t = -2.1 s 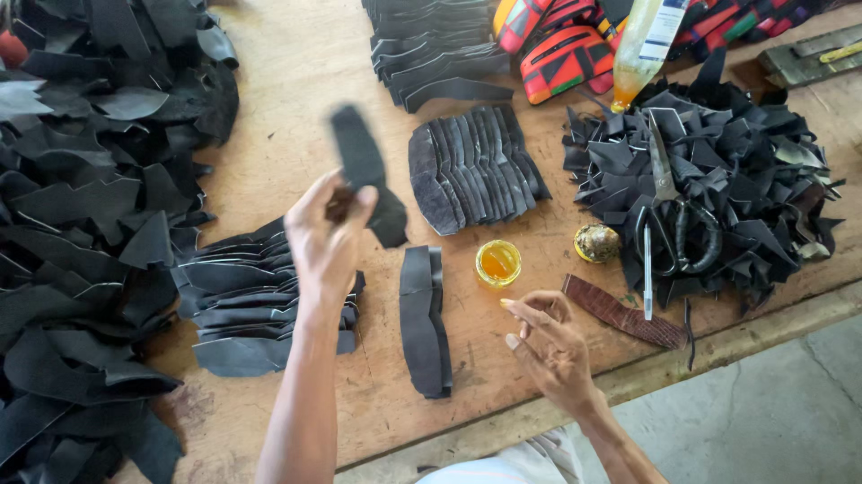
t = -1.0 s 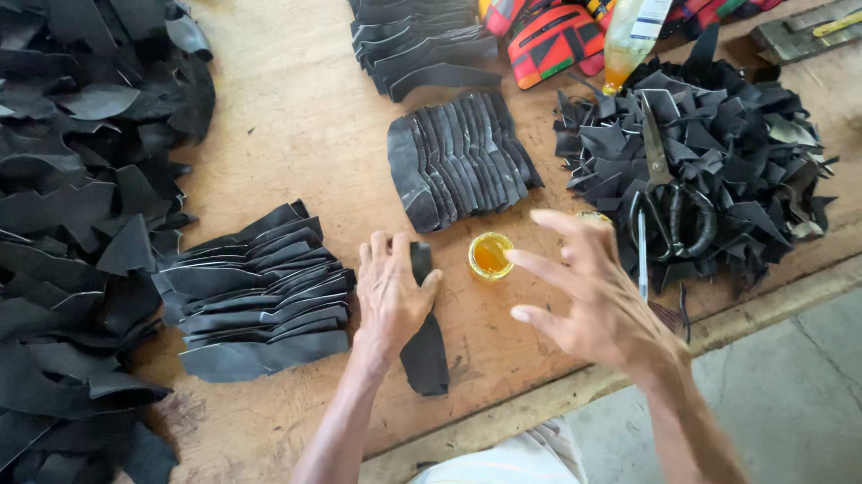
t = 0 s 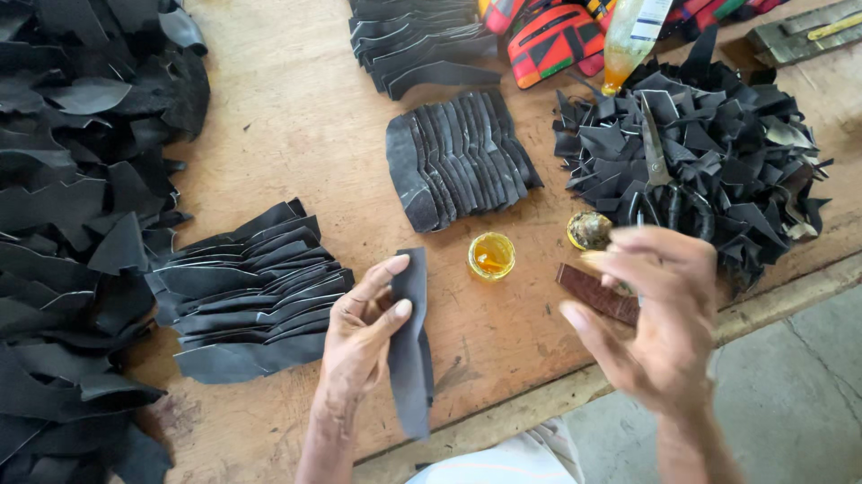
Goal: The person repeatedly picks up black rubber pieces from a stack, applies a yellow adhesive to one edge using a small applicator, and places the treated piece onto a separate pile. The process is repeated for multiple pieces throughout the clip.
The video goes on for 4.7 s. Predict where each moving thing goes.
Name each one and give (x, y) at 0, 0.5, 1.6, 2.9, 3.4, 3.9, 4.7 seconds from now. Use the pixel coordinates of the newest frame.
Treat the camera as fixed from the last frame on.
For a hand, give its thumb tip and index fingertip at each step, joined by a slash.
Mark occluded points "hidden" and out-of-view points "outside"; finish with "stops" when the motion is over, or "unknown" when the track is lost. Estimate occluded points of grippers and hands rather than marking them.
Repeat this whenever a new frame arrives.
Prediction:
black rubber strip: (408, 343) (440, 368) (433, 350) (430, 348) (409, 309) (416, 292) (428, 288)
left hand: (412, 307)/(402, 259) (433, 343)/(438, 276) (431, 326)/(425, 248) (427, 327)/(418, 244) (399, 312)/(392, 269) (410, 320)/(404, 281) (426, 337)/(421, 261)
right hand: (551, 321)/(573, 271) (460, 370)/(462, 258) (487, 332)/(457, 327) (449, 360)/(436, 315) (512, 314)/(501, 261) (506, 300)/(493, 256) (459, 397)/(452, 307)

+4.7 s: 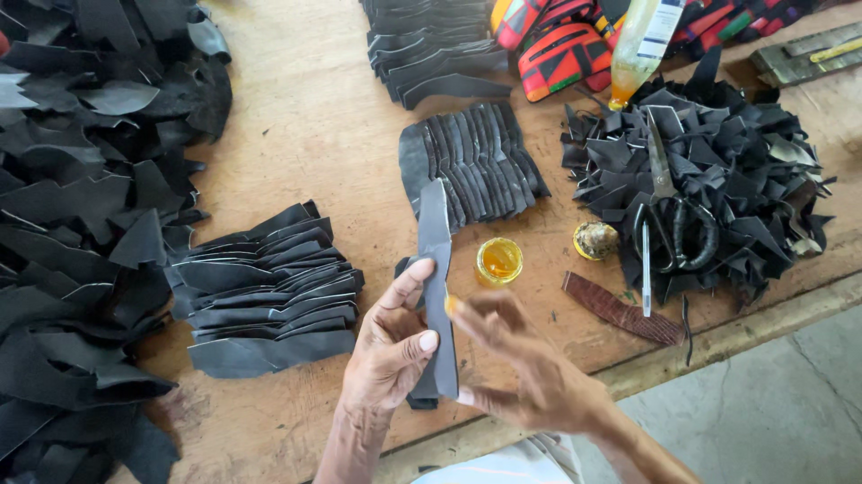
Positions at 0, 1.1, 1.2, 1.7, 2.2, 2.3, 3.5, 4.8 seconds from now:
black rubber strip: (436, 289) (444, 287) (443, 286) (335, 213) (408, 179) stops
black rubber strip: hidden hidden hidden (409, 331) (409, 331) (409, 331) (438, 297) (419, 375)
left hand: (432, 338)/(430, 264) (440, 343)/(434, 258) (438, 338)/(428, 257) (341, 224)/(337, 211) (409, 173)/(396, 157) (410, 174)/(395, 158) (411, 292)/(405, 278) (436, 327)/(440, 280)
right hand: (463, 401)/(459, 309) (466, 352)/(461, 286) (461, 353)/(451, 295) (507, 366)/(509, 317) (518, 342)/(523, 299) (517, 343)/(522, 301) (530, 320)/(519, 277) (472, 349)/(471, 287)

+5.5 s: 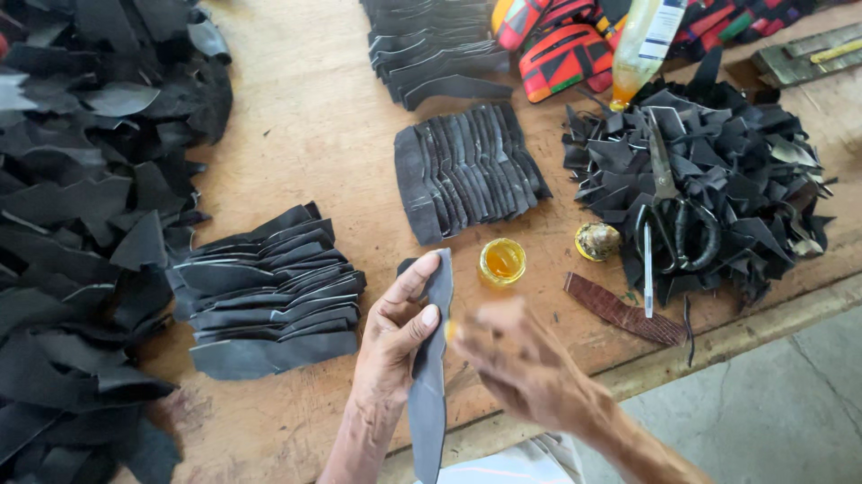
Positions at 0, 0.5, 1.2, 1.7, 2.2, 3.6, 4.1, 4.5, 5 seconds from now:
black rubber strip: (431, 363) (434, 356) (425, 368) (421, 346) (416, 338) (435, 293) (430, 279) (421, 274) (408, 276)
left hand: (439, 315)/(436, 262) (444, 313)/(428, 246) (439, 328)/(438, 263) (428, 304)/(412, 249) (412, 325)/(406, 294) (440, 341)/(423, 250) (441, 334)/(416, 238) (436, 327)/(404, 232) (415, 319)/(390, 240)
right hand: (480, 361)/(452, 329) (490, 353)/(462, 339) (472, 332)/(451, 298) (460, 372)/(432, 338) (512, 308)/(503, 264) (471, 396)/(455, 337) (476, 367)/(460, 329) (469, 406)/(450, 367) (452, 397)/(430, 369)

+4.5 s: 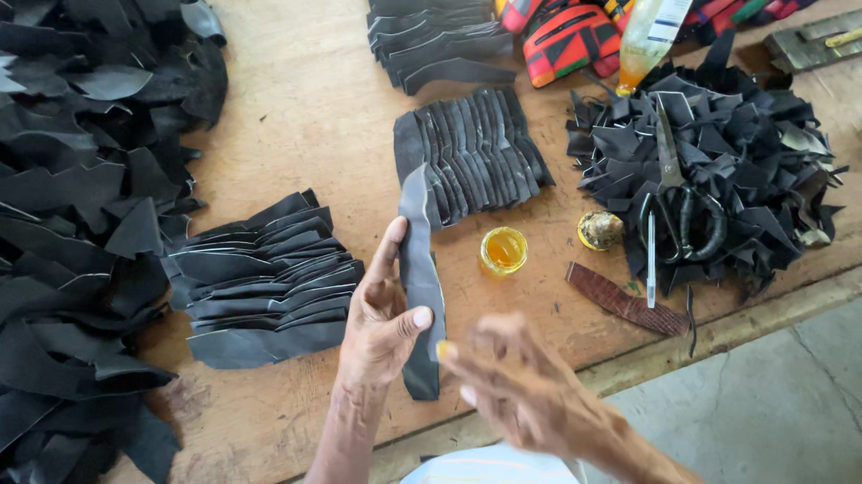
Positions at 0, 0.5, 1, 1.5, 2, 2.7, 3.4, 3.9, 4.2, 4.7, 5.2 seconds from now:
black rubber strip: (420, 263) (407, 265) (362, 187) (405, 166) (404, 176) stops
black rubber strip: hidden hidden (416, 322) (416, 322) (416, 322) (416, 322) (417, 324) (420, 326) (422, 321) (438, 359) (442, 354)
left hand: (435, 317)/(404, 221) (414, 309)/(389, 229) (358, 205)/(347, 191) (390, 143)/(386, 141) (398, 167)/(361, 154) (435, 316)/(391, 287) (422, 318)/(389, 277) (410, 311)/(405, 304) (420, 316)/(416, 286) (440, 350)/(443, 289) (441, 349)/(443, 273)
right hand: (468, 395)/(450, 357) (451, 387)/(430, 359) (506, 346)/(505, 300) (509, 340)/(506, 296) (507, 343)/(502, 299) (514, 339)/(510, 302) (535, 336)/(532, 282) (512, 296)/(494, 257) (545, 315)/(544, 284) (475, 363)/(476, 260) (478, 359)/(485, 285)

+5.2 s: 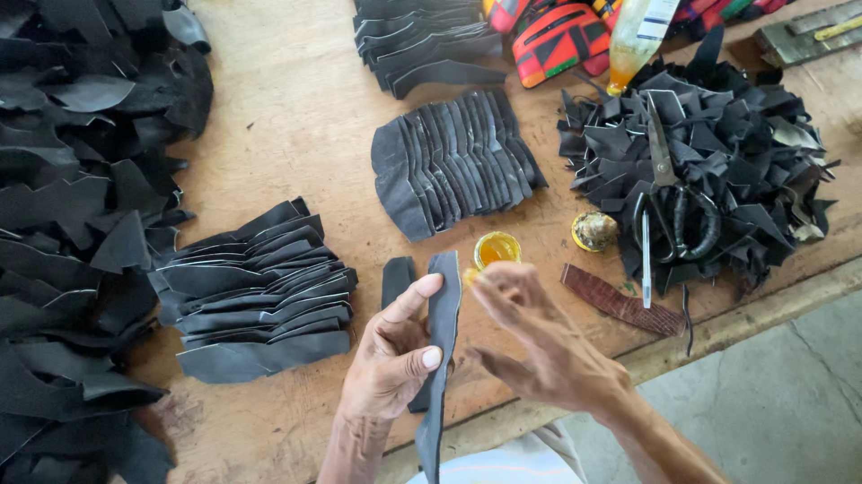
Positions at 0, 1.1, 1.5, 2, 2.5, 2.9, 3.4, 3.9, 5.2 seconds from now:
black rubber strip: (438, 363) (430, 352) (429, 359) (424, 366) (427, 369) (424, 352) (423, 312) (418, 296) (422, 279)
left hand: (437, 356)/(437, 279) (433, 333)/(428, 262) (431, 346)/(428, 277) (426, 351)/(425, 277) (429, 358)/(431, 282) (429, 338)/(423, 267) (418, 321)/(414, 281) (421, 324)/(413, 276) (433, 352)/(422, 256)
right hand: (475, 365)/(479, 291) (473, 382)/(454, 337) (469, 350)/(455, 303) (480, 342)/(453, 321) (465, 331)/(453, 279) (467, 355)/(444, 314) (526, 314)/(511, 265) (528, 301)/(520, 264) (463, 385)/(443, 321)

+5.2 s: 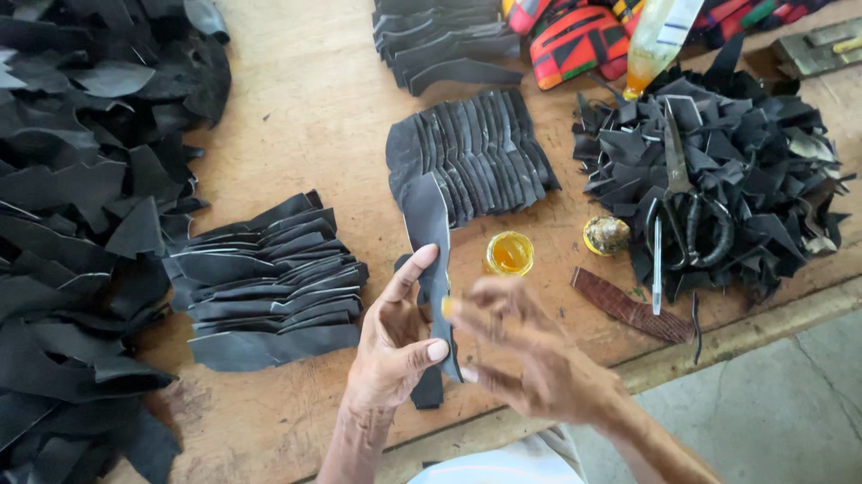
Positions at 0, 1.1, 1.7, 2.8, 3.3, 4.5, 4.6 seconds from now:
black rubber strip: (435, 276) (421, 264) (432, 277) (382, 232) (390, 184) (407, 184) (407, 184)
fanned stack of black rubber pieces: (265, 284) (265, 284) (265, 284) (265, 284) (265, 284) (263, 303) (255, 316)
left hand: (442, 348)/(433, 254) (436, 320)/(417, 241) (444, 339)/(429, 250) (371, 282)/(366, 225) (395, 191)/(380, 152) (295, 220)/(271, 216) (283, 227)/(260, 228)
right hand: (469, 383)/(453, 319) (485, 401)/(447, 387) (476, 340)/(448, 323) (496, 380)/(479, 356) (484, 356)/(474, 323) (493, 357)/(479, 323) (493, 359)/(480, 325)

